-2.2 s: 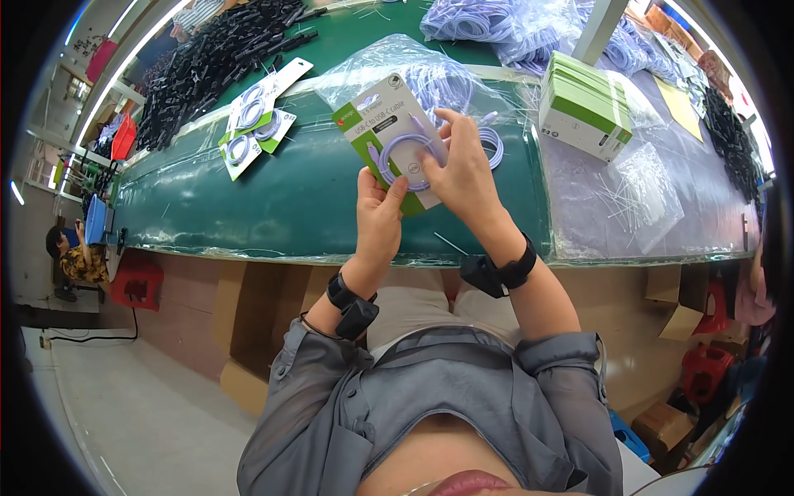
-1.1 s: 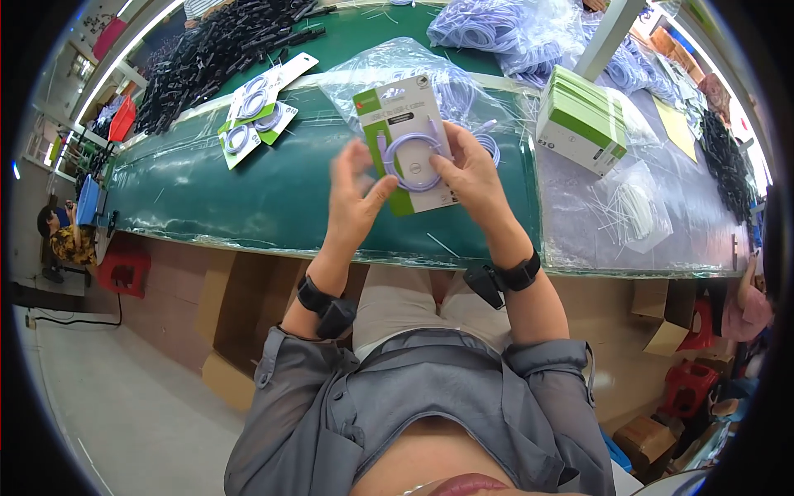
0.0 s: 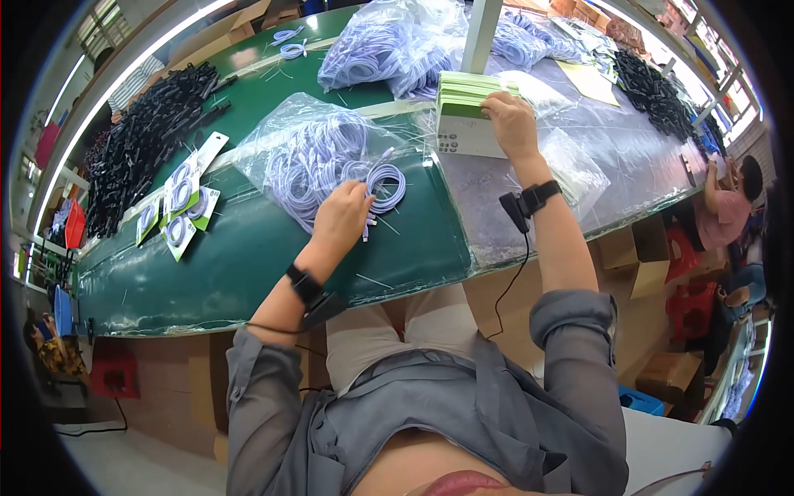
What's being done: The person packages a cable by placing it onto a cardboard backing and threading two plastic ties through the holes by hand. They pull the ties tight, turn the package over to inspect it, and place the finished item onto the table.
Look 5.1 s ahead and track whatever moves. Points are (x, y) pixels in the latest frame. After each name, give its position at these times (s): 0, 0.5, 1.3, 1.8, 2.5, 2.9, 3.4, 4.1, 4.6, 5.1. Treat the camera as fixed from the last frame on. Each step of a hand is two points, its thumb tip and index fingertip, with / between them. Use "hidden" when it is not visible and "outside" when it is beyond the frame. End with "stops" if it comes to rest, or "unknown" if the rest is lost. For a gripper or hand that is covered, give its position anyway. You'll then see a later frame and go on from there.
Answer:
green and white cardboard backing: (471, 128) (489, 186) (429, 226) (426, 228) (420, 239) (434, 236) (425, 228) (414, 251) (399, 243) (388, 221)
coiled purple cable: (383, 187) (401, 179) (425, 223) (414, 213) (400, 186) (425, 227) (423, 224) (413, 261) (400, 253) (388, 236)
left hand: (372, 202)/(371, 195) (392, 181)/(382, 174) (416, 221)/(403, 215) (406, 210)/(394, 200) (389, 198)/(380, 192) (398, 232)/(414, 220) (370, 248)/(373, 222) (398, 248)/(407, 236) (386, 239)/(393, 227) (368, 229)/(382, 219)
right hand: (486, 113)/(486, 102) (488, 152)/(483, 145) (425, 169)/(419, 188) (428, 214)/(413, 185) (430, 228)/(412, 204) (438, 217)/(419, 204) (437, 209)/(421, 196) (415, 224)/(413, 216) (429, 200)/(431, 194) (400, 287)/(400, 269)

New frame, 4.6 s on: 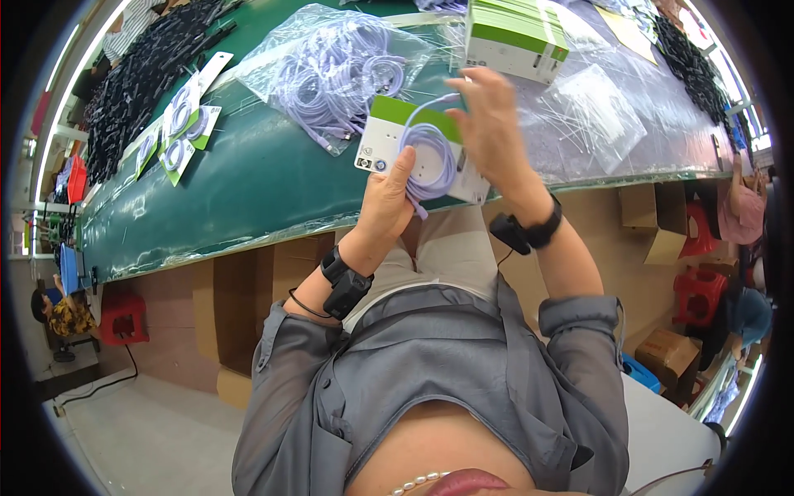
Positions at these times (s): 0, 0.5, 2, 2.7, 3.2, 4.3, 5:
green and white cardboard backing: (424, 151) (414, 123) (423, 163) (427, 165) (426, 161) (428, 175) (463, 127)
coiled purple cable: (426, 161) (415, 137) (413, 157) (415, 178) (421, 161) (418, 168) (437, 113)
left hand: (410, 145)/(419, 134) (390, 130)/(407, 122) (413, 166)/(417, 151) (408, 176)/(417, 159) (407, 169)/(419, 157) (415, 181)/(421, 167) (425, 122)/(434, 107)
right hand: (464, 105)/(467, 98) (422, 202)/(424, 180) (433, 180)/(419, 146) (425, 201)/(404, 159) (458, 181)/(456, 150) (472, 182)/(470, 165) (545, 148)/(547, 143)

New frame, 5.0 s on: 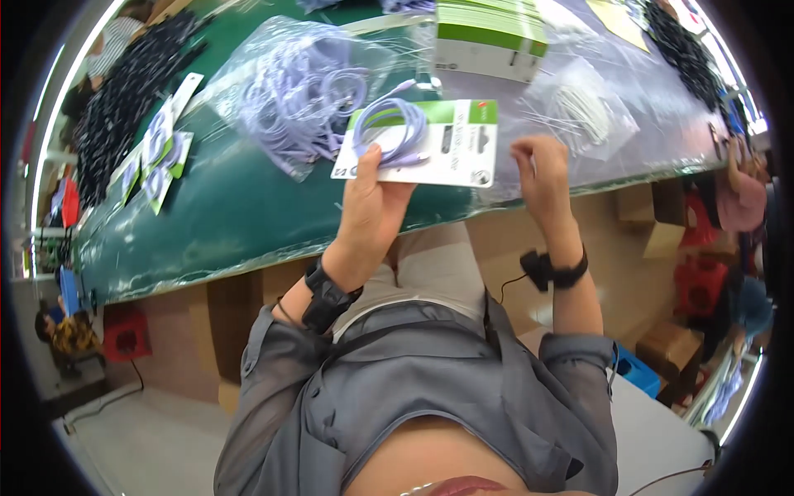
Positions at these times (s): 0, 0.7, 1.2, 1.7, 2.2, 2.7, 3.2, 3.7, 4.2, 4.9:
green and white cardboard backing: (419, 143) (422, 127) (421, 128) (367, 99) (426, 137) (373, 147) (356, 130) (415, 141) (453, 120) (449, 142)
coiled purple cable: (390, 130) (393, 123) (392, 125) (400, 133) (407, 141) (343, 136) (338, 121) (391, 128) (440, 113) (454, 146)
thin white plastic tie: hidden (423, 174) (418, 177) (376, 168) hidden hidden hidden hidden hidden hidden
left hand: (375, 143)/(388, 124) (379, 135)/(400, 120) (379, 140)/(403, 125) (348, 134)/(372, 113) (380, 141)/(409, 129) (335, 157)/(371, 158) (338, 146)/(358, 134) (377, 148)/(406, 148) (410, 135)/(426, 133) (424, 171)/(417, 138)
right hand: (515, 153)/(517, 148) (440, 187)/(441, 183) (441, 187)/(440, 181) (420, 180)/(419, 176) (419, 179)/(424, 152) (421, 161)/(421, 137) (474, 165)/(477, 144) (407, 189)/(406, 180) (448, 177)/(456, 167) (441, 186)/(441, 178)

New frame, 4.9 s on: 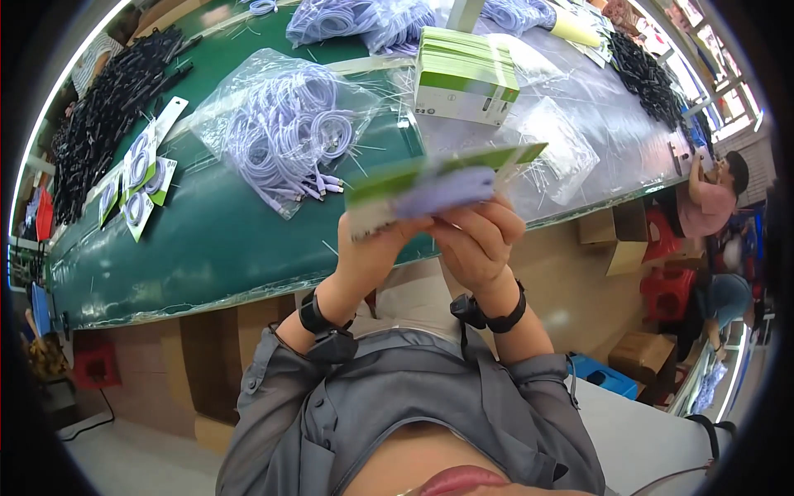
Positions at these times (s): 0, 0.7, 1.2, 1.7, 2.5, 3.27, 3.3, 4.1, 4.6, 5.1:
green and white cardboard backing: (440, 188) (444, 231) (445, 265) (440, 264) (391, 154) (369, 153) (369, 153) (368, 157) (440, 258) (407, 236)
coiled purple cable: (444, 192) (528, 287) (529, 307) (532, 290) (395, 165) (381, 157) (381, 157) (385, 162) (513, 274) (449, 238)
thin white plastic tie: hidden hidden hidden hidden (398, 211) (390, 204) (389, 204) (385, 204) (383, 214) (380, 225)
left hand: (418, 214)/(413, 185) (409, 242)/(415, 218) (405, 273)/(416, 267) (401, 272)/(417, 268) (373, 194)/(368, 172) (359, 184)/(351, 156) (359, 184)/(350, 156) (366, 190)/(353, 165) (398, 259)/(400, 256) (388, 252)/(379, 239)
right hand: (431, 227)/(433, 221) (404, 248)/(405, 212) (429, 272)/(405, 222) (434, 262)/(421, 213) (425, 225)/(421, 215) (407, 200)/(401, 186) (406, 201)/(401, 187) (400, 202)/(396, 191) (398, 271)/(411, 240) (400, 246)/(412, 222)

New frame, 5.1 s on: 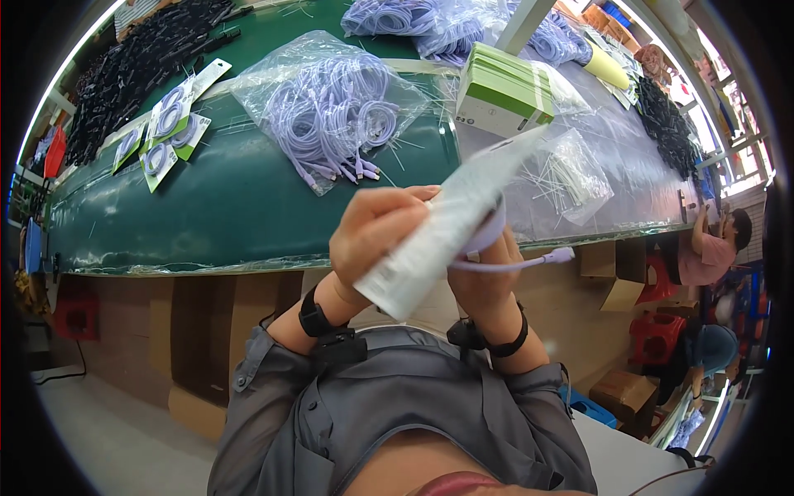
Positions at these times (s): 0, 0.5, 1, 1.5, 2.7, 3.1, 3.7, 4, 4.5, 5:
green and white cardboard backing: (449, 223) (408, 164) (402, 166) (438, 212) (412, 199) (427, 229) (445, 228) (421, 201) (424, 215) (425, 219)
coiled purple cable: (488, 231) (422, 177) (422, 175) (471, 222) (411, 203) (425, 233) (437, 235) (423, 204) (424, 219) (424, 221)
thin white plastic tie: (424, 210) (422, 219) (419, 217) hidden (406, 240) (418, 267) (428, 263) (423, 227) (429, 243) (429, 245)
left hand: (426, 237)/(426, 219) (398, 200)/(384, 167) (401, 196)/(384, 166) (422, 225)/(411, 200) (390, 221)/(399, 206) (403, 245)/(409, 231) (410, 239)/(413, 221) (405, 220)/(416, 207) (407, 236)/(418, 223) (414, 240)/(419, 226)
right hand: (438, 233)/(456, 211) (441, 215)/(438, 201) (437, 213)/(432, 199) (436, 238)/(445, 215) (423, 238)/(427, 213) (416, 262)/(421, 228) (462, 238)/(471, 210) (458, 244)/(471, 223) (444, 253)/(443, 236) (464, 243)/(463, 229)

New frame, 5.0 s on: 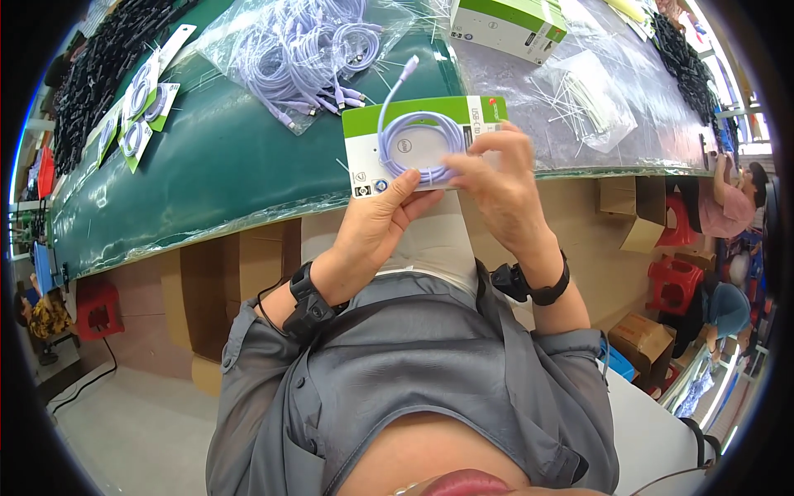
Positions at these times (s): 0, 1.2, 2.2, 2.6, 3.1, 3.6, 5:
green and white cardboard backing: (424, 145) (422, 148) (407, 126) (420, 137) (417, 149) (414, 147) (428, 152)
coiled purple cable: (422, 148) (417, 149) (433, 136) (440, 140) (426, 148) (426, 145) (446, 149)
left hand: (412, 171)/(418, 155) (389, 176)/(402, 151) (403, 146)/(414, 132) (410, 163)/(416, 142) (407, 174)/(408, 150) (398, 165)/(409, 145) (422, 165)/(422, 146)
right hand: (473, 172)/(470, 154) (431, 189)/(433, 162) (455, 140)/(462, 125) (444, 175)/(446, 142) (436, 177)/(449, 119) (430, 180)/(427, 161) (450, 176)/(452, 164)

